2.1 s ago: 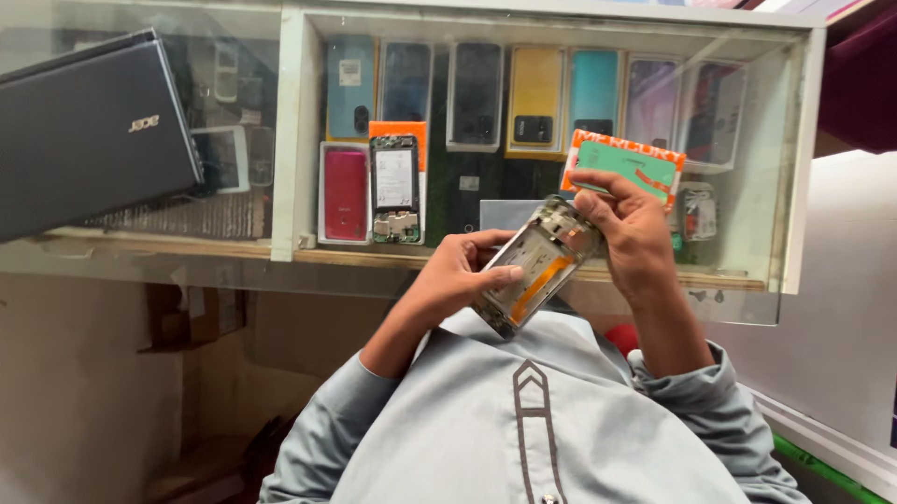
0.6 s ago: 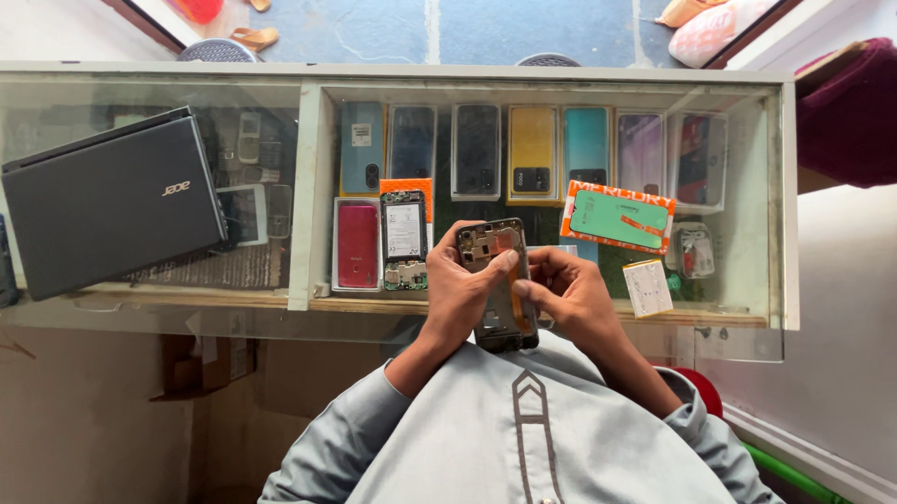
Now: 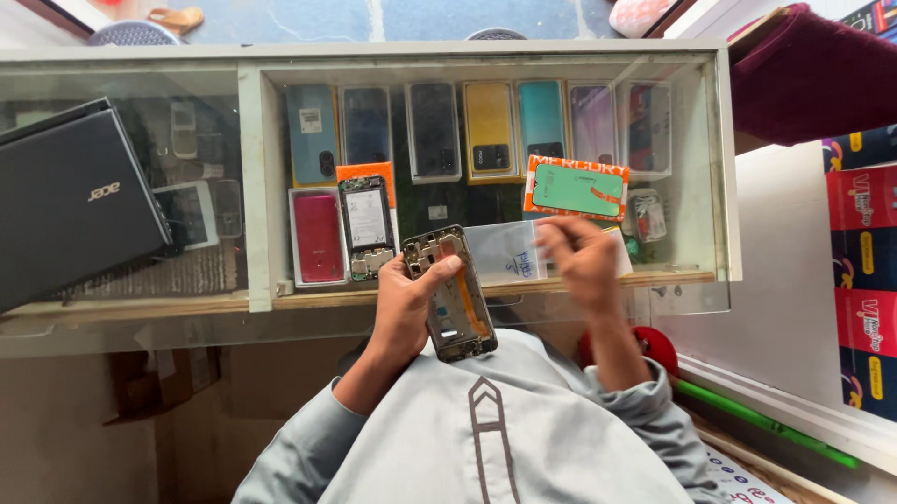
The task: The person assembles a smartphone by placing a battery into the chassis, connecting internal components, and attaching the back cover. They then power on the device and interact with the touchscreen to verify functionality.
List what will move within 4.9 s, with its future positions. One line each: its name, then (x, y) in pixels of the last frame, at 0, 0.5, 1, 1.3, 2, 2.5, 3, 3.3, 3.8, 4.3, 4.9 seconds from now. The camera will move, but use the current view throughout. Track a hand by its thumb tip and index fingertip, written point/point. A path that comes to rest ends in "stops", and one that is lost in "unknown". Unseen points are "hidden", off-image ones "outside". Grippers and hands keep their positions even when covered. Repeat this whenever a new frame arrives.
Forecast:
open smartphone chassis: (450, 294) (461, 321) (462, 319) (467, 309) (450, 282) (450, 257) (464, 278) (468, 279) (438, 266) (444, 273) (477, 289)
replacement screen with green backing: (577, 190) (573, 195) (583, 187) (605, 219) (574, 241) (568, 237) (599, 259) (600, 278) (595, 301) (596, 298) (541, 299)
left hand: (453, 263)/(451, 252) (460, 280)/(458, 262) (455, 282)/(454, 255) (448, 276)/(449, 247) (485, 288)/(433, 217) (461, 273)/(440, 202) (397, 229)/(444, 191) (414, 235)/(449, 190) (389, 250)/(402, 179) (399, 265)/(410, 186) (438, 280)/(448, 200)
right hand: (543, 229)/(536, 224) (573, 219)/(578, 162) (578, 217)/(591, 159) (618, 225)/(592, 196) (626, 242)/(556, 222) (607, 230)/(550, 209) (638, 269)/(575, 233) (599, 308)/(594, 238) (571, 340)/(625, 249) (574, 339)/(625, 247) (517, 338)/(566, 238)

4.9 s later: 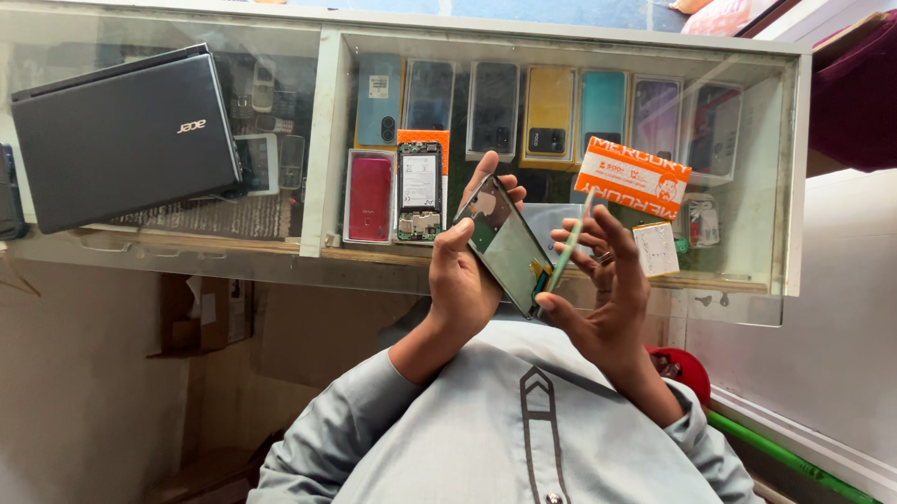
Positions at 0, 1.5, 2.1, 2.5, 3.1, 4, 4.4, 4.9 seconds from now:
open smartphone chassis: (505, 246) (505, 270) (483, 258) (474, 256) (527, 229) (519, 281) (524, 315) (520, 321)
replacement screen with green backing: (566, 255) (507, 266) (484, 254) (476, 252) hidden hidden hidden hidden
left hand: (469, 226)/(492, 159) (470, 218)/(493, 166) (455, 211)/(463, 165) (448, 209)/(455, 160) (485, 218)/(466, 153) (484, 246)/(506, 245) (492, 284)/(521, 268) (507, 307)/(520, 280)
right hand: (536, 299)/(602, 206) (542, 297)/(539, 266) (528, 304)/(532, 269) (526, 297)/(526, 276) (559, 280)/(570, 275) (535, 279)/(553, 215) (544, 274)/(541, 266) (545, 280)/(542, 267)

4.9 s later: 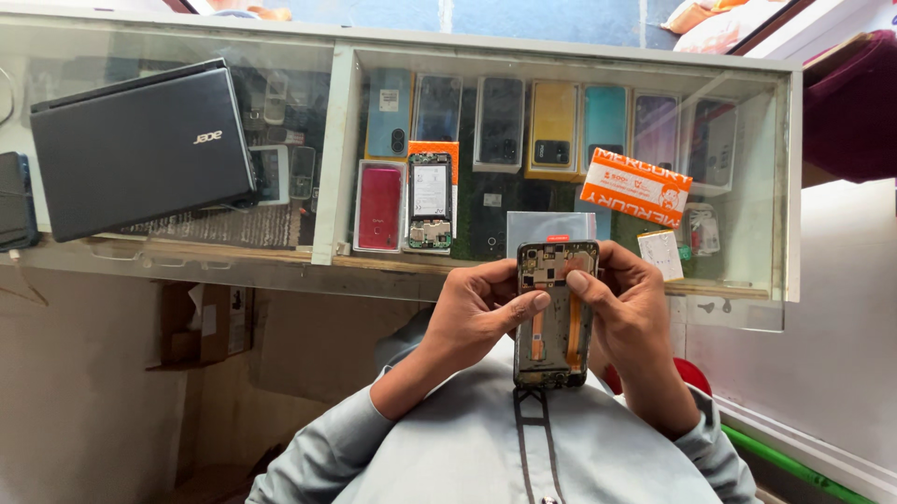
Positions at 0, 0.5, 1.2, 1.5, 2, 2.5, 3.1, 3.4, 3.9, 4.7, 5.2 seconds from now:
open smartphone chassis: (554, 315) (547, 319) (553, 336) (565, 339) (567, 341) (577, 333) (559, 335) (549, 341) (532, 357) (530, 350) (549, 373)
left hand: (543, 301)/(553, 276) (539, 308)/(543, 283) (543, 335)/(547, 307) (546, 350)/(549, 324) (553, 347)/(560, 322) (560, 340)/(575, 312) (546, 342)/(556, 318) (536, 348)/(546, 325) (513, 366)/(520, 345) (515, 323)/(525, 307) (537, 334)/(551, 314)
right hand: (577, 275)/(573, 263) (552, 286)/(550, 267) (557, 323)/(560, 299) (574, 339)/(570, 314) (576, 344)/(574, 318) (585, 337)/(584, 310) (565, 336)/(567, 315) (556, 344)/(557, 321) (532, 363)/(532, 340) (547, 322)/(536, 299) (583, 319)/(562, 304)

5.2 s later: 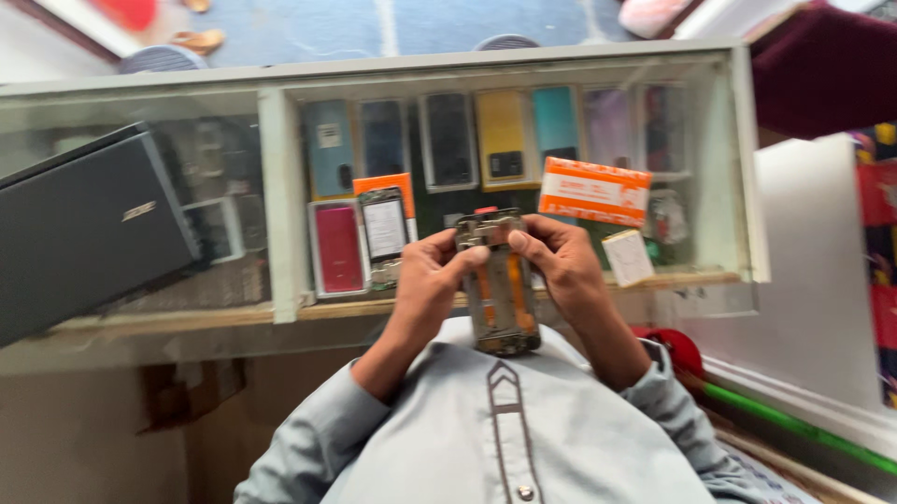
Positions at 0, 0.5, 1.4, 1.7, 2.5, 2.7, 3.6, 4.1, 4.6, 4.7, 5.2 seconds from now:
open smartphone chassis: (498, 283) (480, 264) (473, 268) (475, 271) (487, 277) (486, 277) (500, 276) (502, 275) (503, 270) (506, 266) (509, 285)
white phone battery: (628, 258) (631, 250) (592, 249) (574, 268) (490, 289) (489, 289) (506, 295) (507, 293) (507, 286) (509, 283) (508, 304)
left hand: (482, 253)/(492, 237) (447, 243)/(458, 226) (439, 245)/(453, 238) (443, 249)/(458, 244) (456, 250)/(475, 247) (456, 249)/(475, 246) (491, 267)/(493, 245) (492, 266)/(493, 247) (495, 273)/(494, 241) (497, 274)/(500, 246) (500, 294)/(506, 271)
right hand: (516, 236)/(502, 230) (614, 265)/(653, 234) (611, 250)/(584, 226) (575, 277)/(592, 239) (493, 295)/(504, 248) (495, 294)/(508, 249) (523, 276)/(513, 269) (526, 273)/(517, 266) (520, 283)/(516, 266) (520, 279)/(516, 264) (556, 261)/(543, 248)

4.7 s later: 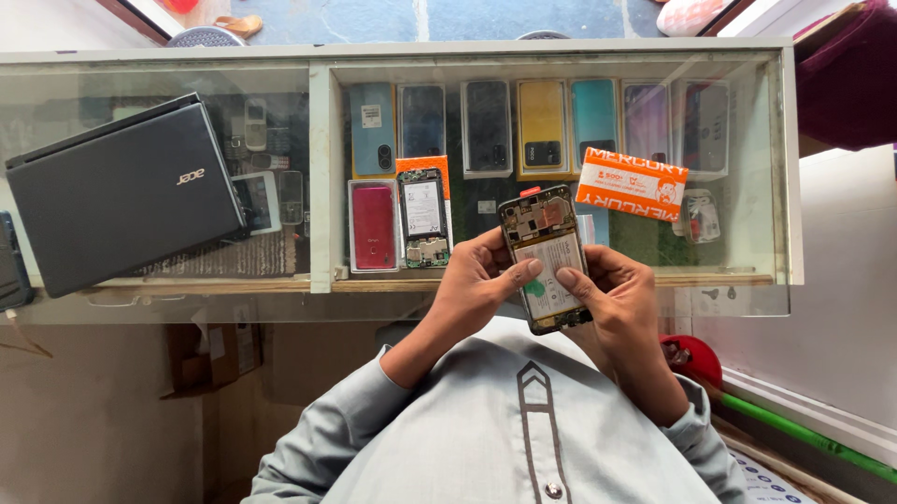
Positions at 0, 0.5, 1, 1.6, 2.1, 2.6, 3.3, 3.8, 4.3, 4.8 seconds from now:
open smartphone chassis: (547, 259) (550, 278) (551, 293) (546, 295) (545, 293) (541, 293) (546, 296) (557, 300) stops
white phone battery: (551, 276) (550, 296) (549, 312) (544, 313) (544, 312) (538, 312) (542, 314) (552, 319) stops
left hand: (538, 266)/(542, 238) (541, 286)/(549, 263) (546, 300)/(553, 277) (541, 300)/(548, 276) (540, 300)/(548, 276) (536, 297)/(545, 274) (541, 300)/(546, 280) (549, 308)/(555, 283) (546, 312)/(554, 290) (542, 315)/(548, 293)
right hand: (561, 273)/(556, 258) (603, 256)/(587, 243) (579, 268)/(586, 246) (578, 272)/(584, 259) (574, 279)/(581, 265) (569, 281)/(572, 270) (571, 286)/(577, 270) (581, 282)/(577, 260) (574, 295)/(565, 267) (573, 293)/(565, 272)

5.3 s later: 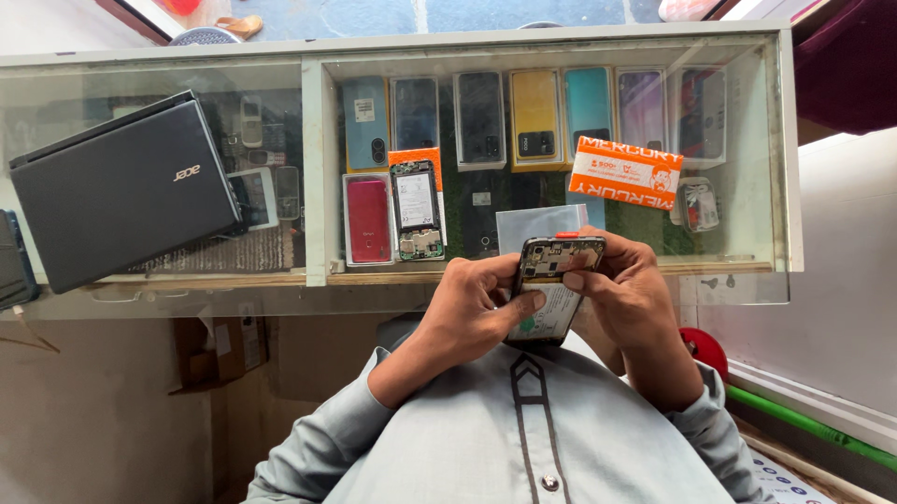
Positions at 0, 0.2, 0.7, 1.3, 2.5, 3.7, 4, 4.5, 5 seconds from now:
open smartphone chassis: (552, 290) (550, 289) (550, 287) (551, 290) (541, 300) (536, 289) (532, 288) (524, 287) (524, 286)
white phone battery: (548, 309) (546, 308) (545, 310) (546, 314) (538, 325) (535, 309) (531, 305) stops
left hand: (542, 299)/(546, 281) (539, 296)/(545, 277) (538, 280)/(549, 271) (535, 277)/(550, 269) (521, 283)/(537, 282) (518, 265)/(538, 262) (515, 259)/(533, 264) (505, 261)/(521, 266) (501, 261)/(520, 259)
right hand: (569, 278)/(565, 256) (566, 276)/(563, 257) (567, 280)/(562, 254) (562, 287)/(573, 283) (551, 294)/(560, 291) (556, 267)/(547, 246) (569, 242)/(564, 222) outside unknown

